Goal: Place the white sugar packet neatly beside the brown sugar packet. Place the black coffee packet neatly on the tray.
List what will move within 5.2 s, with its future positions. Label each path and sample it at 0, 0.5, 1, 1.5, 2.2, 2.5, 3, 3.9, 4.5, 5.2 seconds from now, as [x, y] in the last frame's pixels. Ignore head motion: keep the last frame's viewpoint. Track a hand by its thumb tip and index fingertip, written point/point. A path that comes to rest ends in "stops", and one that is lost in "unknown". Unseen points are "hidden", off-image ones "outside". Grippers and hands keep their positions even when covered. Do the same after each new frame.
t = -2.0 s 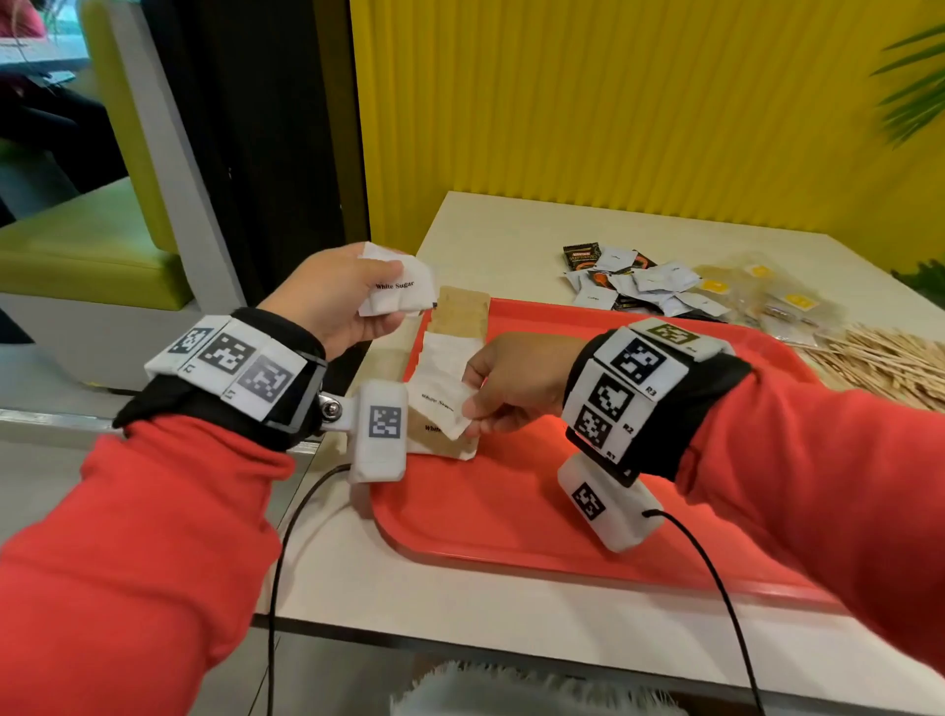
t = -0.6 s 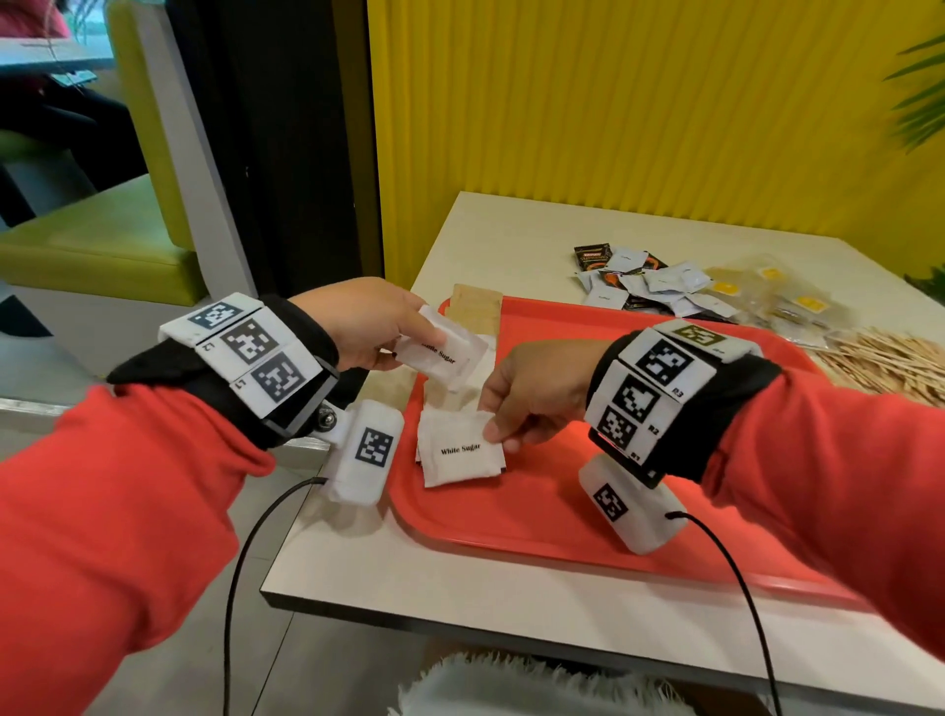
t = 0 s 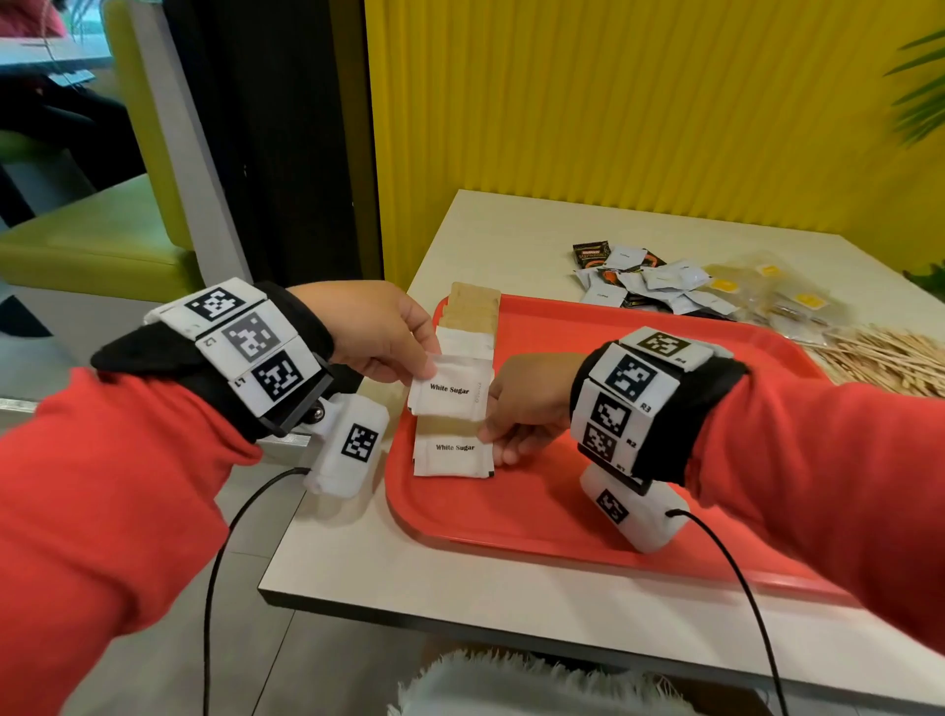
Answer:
white sugar packet: [450, 388] [450, 461] [450, 472] [449, 475] [449, 475] [449, 475] [449, 475] hidden hidden hidden
left hand: [428, 375]/[435, 367] [439, 445]/[434, 429] [449, 461]/[440, 446] [438, 401]/[433, 381] [431, 389]/[428, 375] [436, 383]/[432, 366] [518, 349]/[500, 339] [652, 248]/[627, 249] [655, 268]/[624, 264] [639, 277]/[627, 273]
right hand: [482, 441]/[487, 446] [509, 433]/[506, 433] [503, 478]/[505, 479] [525, 391]/[511, 399] [510, 397]/[499, 411] [510, 383]/[498, 390] [633, 447]/[618, 376] [699, 238]/[710, 241] [648, 299]/[648, 291] [684, 294]/[668, 274]

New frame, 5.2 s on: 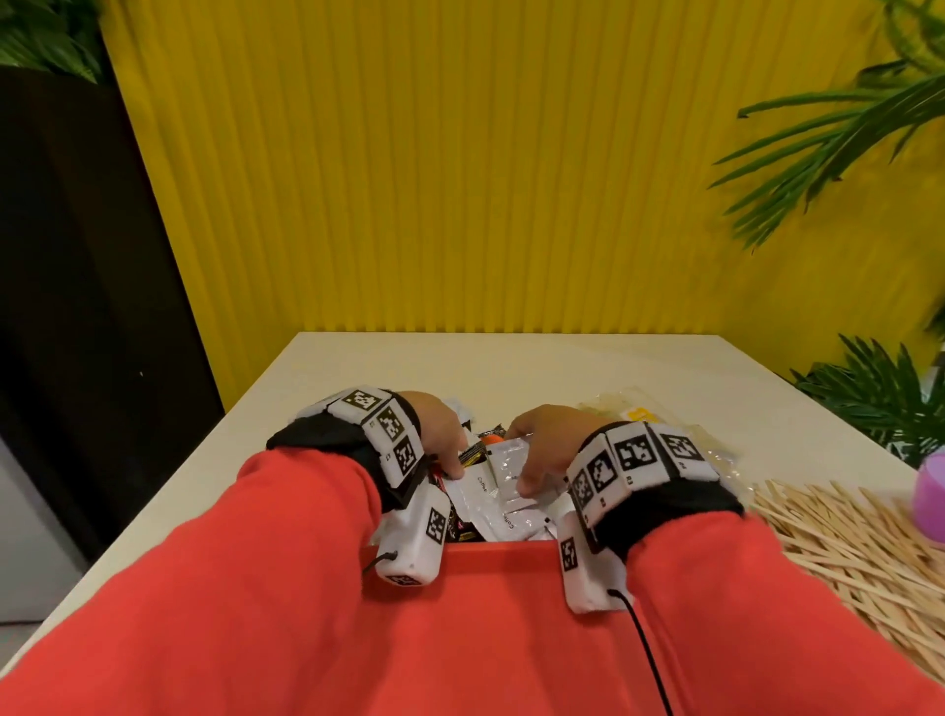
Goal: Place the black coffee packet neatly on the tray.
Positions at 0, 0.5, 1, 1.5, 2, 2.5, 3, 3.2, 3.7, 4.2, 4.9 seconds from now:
bunch of black coffee packets: hidden [468, 429] [493, 420] [560, 372] [568, 369] [580, 360] [584, 359] [571, 362] stops
white creamer packet: hidden [450, 385] [467, 353] [451, 418] hidden hidden hidden hidden [481, 421] stops
black coffee packet: hidden hidden hidden [497, 455] [497, 455] [500, 457] [513, 437] [505, 390] [538, 356] [535, 355] hidden
left hand: [459, 468]/[455, 453] [437, 416]/[450, 398] [461, 382]/[464, 366] [441, 422]/[441, 396] [494, 427]/[485, 412] [501, 466]/[502, 413] [502, 432]/[491, 420] [498, 384]/[492, 370] [471, 388]/[433, 387] [425, 466]/[392, 445] [480, 363]/[468, 396]
right hand: [520, 488]/[505, 450] [497, 434]/[495, 415] [495, 423]/[489, 408] [554, 377]/[549, 368] [555, 372]/[557, 364] [567, 361]/[568, 353] [572, 358]/[571, 351] [562, 364]/[562, 360] [567, 369]/[574, 348] [565, 368]/[572, 348] [565, 372]/[557, 351]

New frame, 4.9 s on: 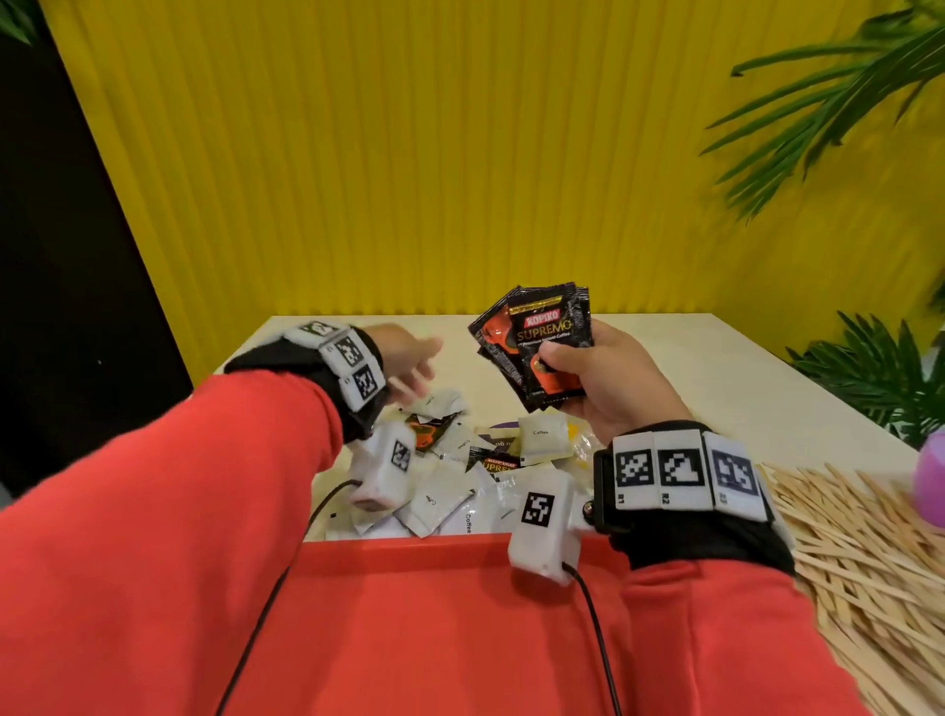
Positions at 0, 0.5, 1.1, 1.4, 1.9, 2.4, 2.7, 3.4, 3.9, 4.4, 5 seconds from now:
bunch of black coffee packets: [537, 344] [531, 347] [548, 337] [572, 331] [570, 332] [544, 351] [587, 328] [612, 317] [617, 313] [571, 275] hidden
black coffee packet: [425, 433] [420, 444] [504, 366] hidden hidden hidden hidden hidden hidden hidden hidden
black coffee packet: [495, 462] [495, 462] [495, 462] [495, 462] [493, 437] [532, 405] hidden hidden hidden hidden hidden
left hand: [448, 343]/[436, 378] [428, 454]/[396, 442] [486, 352]/[497, 366] [480, 447]/[482, 435] [491, 420]/[473, 419] [494, 353]/[495, 358] [494, 509]/[473, 430] [511, 414]/[504, 382] [494, 450]/[479, 438] [551, 330]/[559, 281] unknown
right hand: [535, 349]/[528, 327] [532, 355]/[530, 340] [542, 341]/[544, 330] [569, 332]/[577, 319] [566, 335]/[569, 325] [546, 351]/[545, 342] [584, 328]/[591, 318] [607, 315]/[614, 302] [611, 309]/[618, 294] [564, 274]/[564, 249] [511, 715]/[457, 541]

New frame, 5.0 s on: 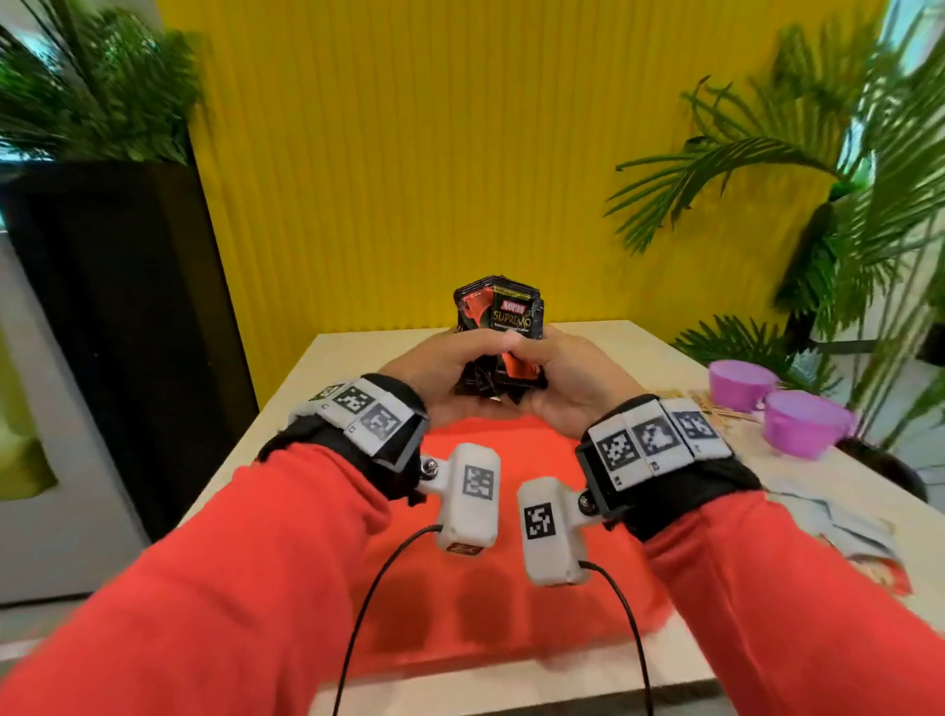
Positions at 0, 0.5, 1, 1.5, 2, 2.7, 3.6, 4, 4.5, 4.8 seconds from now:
bunch of black coffee packets: [499, 335] [485, 351] [486, 331] [512, 340] [505, 340] [520, 354] [498, 345] [522, 333] [509, 342] [510, 343]
left hand: [526, 342]/[544, 342] [475, 346]/[491, 344] [482, 340]/[482, 340] [505, 346]/[505, 340] [496, 340]/[498, 336] [520, 383]/[527, 374] [502, 350]/[495, 343] [497, 342]/[496, 340] [517, 348]/[538, 337] [516, 348]/[538, 342]
right hand: [498, 339]/[486, 317] [496, 352]/[494, 353] [507, 327]/[502, 317] [536, 350]/[526, 330] [531, 354]/[531, 351] [523, 349]/[516, 327] [517, 369]/[506, 346] [547, 328]/[538, 314] [492, 375]/[502, 310] [495, 374]/[502, 303]

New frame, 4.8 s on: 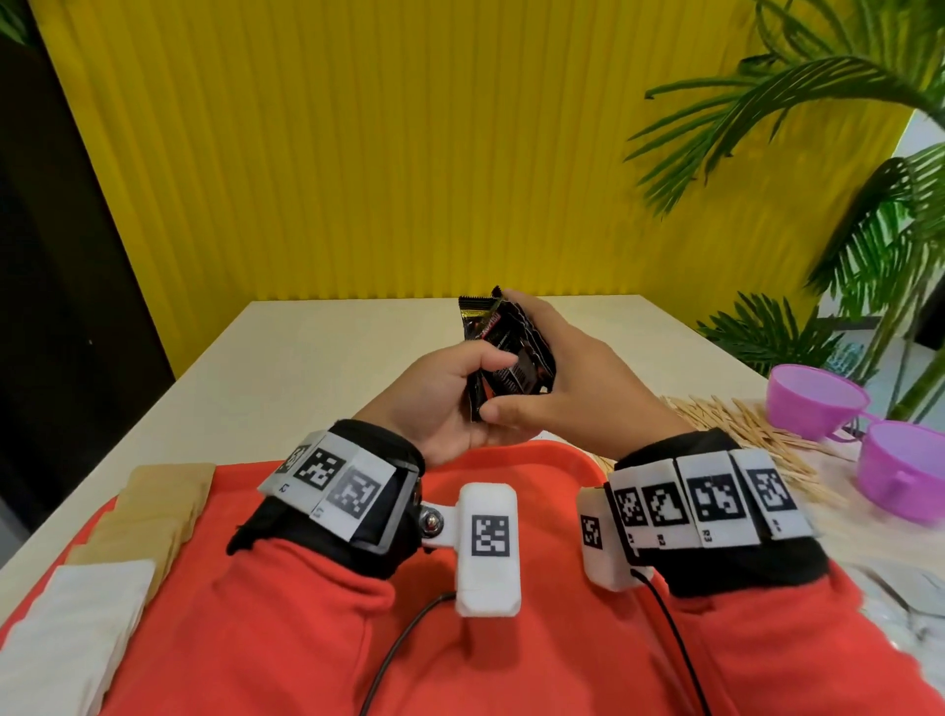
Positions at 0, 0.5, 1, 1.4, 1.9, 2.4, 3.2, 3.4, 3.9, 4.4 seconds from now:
bunch of black coffee packets: [505, 351] [503, 353] [475, 334] [502, 352] [535, 348] [538, 349] [533, 356] [530, 356] [506, 420] [506, 450]
left hand: [514, 360]/[550, 351] [528, 372]/[547, 352] [504, 346]/[519, 334] [510, 377]/[512, 361] [520, 335]/[529, 345] [539, 364]/[542, 338] [498, 332]/[507, 348] [496, 333]/[501, 350] [493, 454]/[525, 416] [487, 466]/[519, 404]
right hand: [478, 403]/[494, 282] [513, 396]/[487, 316] [526, 387]/[504, 321] [543, 380]/[530, 282] [517, 352]/[520, 318] [505, 338]/[529, 309] [526, 286]/[508, 305] [475, 355]/[495, 317] [504, 422]/[488, 387] [499, 453]/[496, 390]

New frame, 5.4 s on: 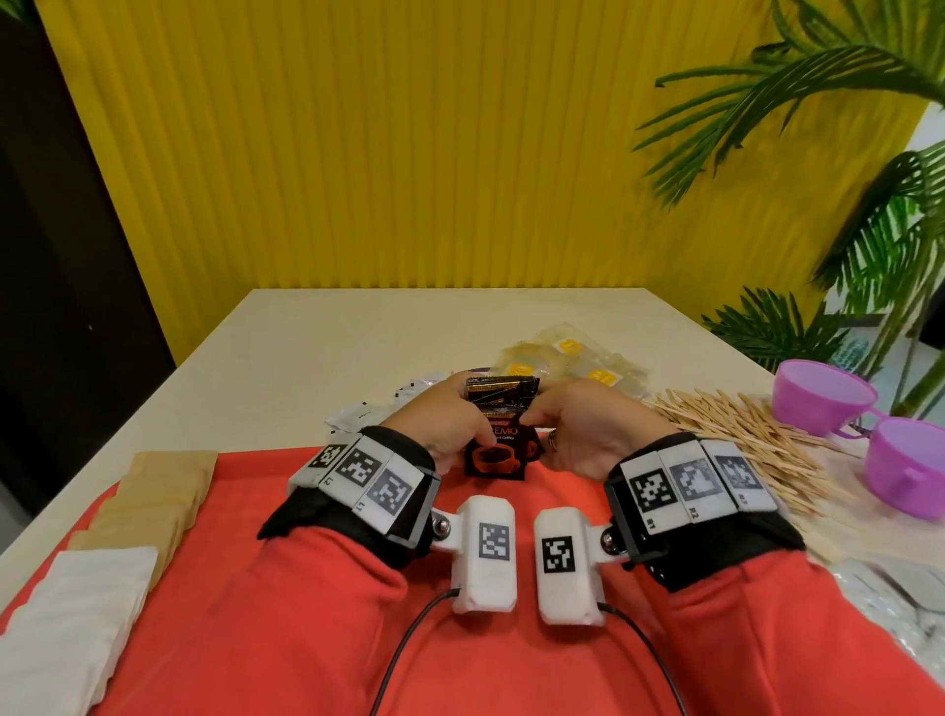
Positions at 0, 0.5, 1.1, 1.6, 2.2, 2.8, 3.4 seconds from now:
bunch of black coffee packets: [501, 427] [507, 427] [475, 425] [442, 398] [417, 397] [279, 428] [244, 464]
left hand: [479, 447]/[511, 384] [489, 433]/[514, 382] [471, 411]/[480, 391] [474, 332]/[468, 370] [409, 344]/[420, 356] [269, 390]/[266, 381] [237, 437]/[250, 415]
right hand: [527, 426]/[499, 406] [524, 431]/[501, 411] [471, 458]/[465, 435] [433, 472]/[427, 444] [396, 460]/[395, 424] [240, 466]/[268, 460] [197, 507]/[260, 484]

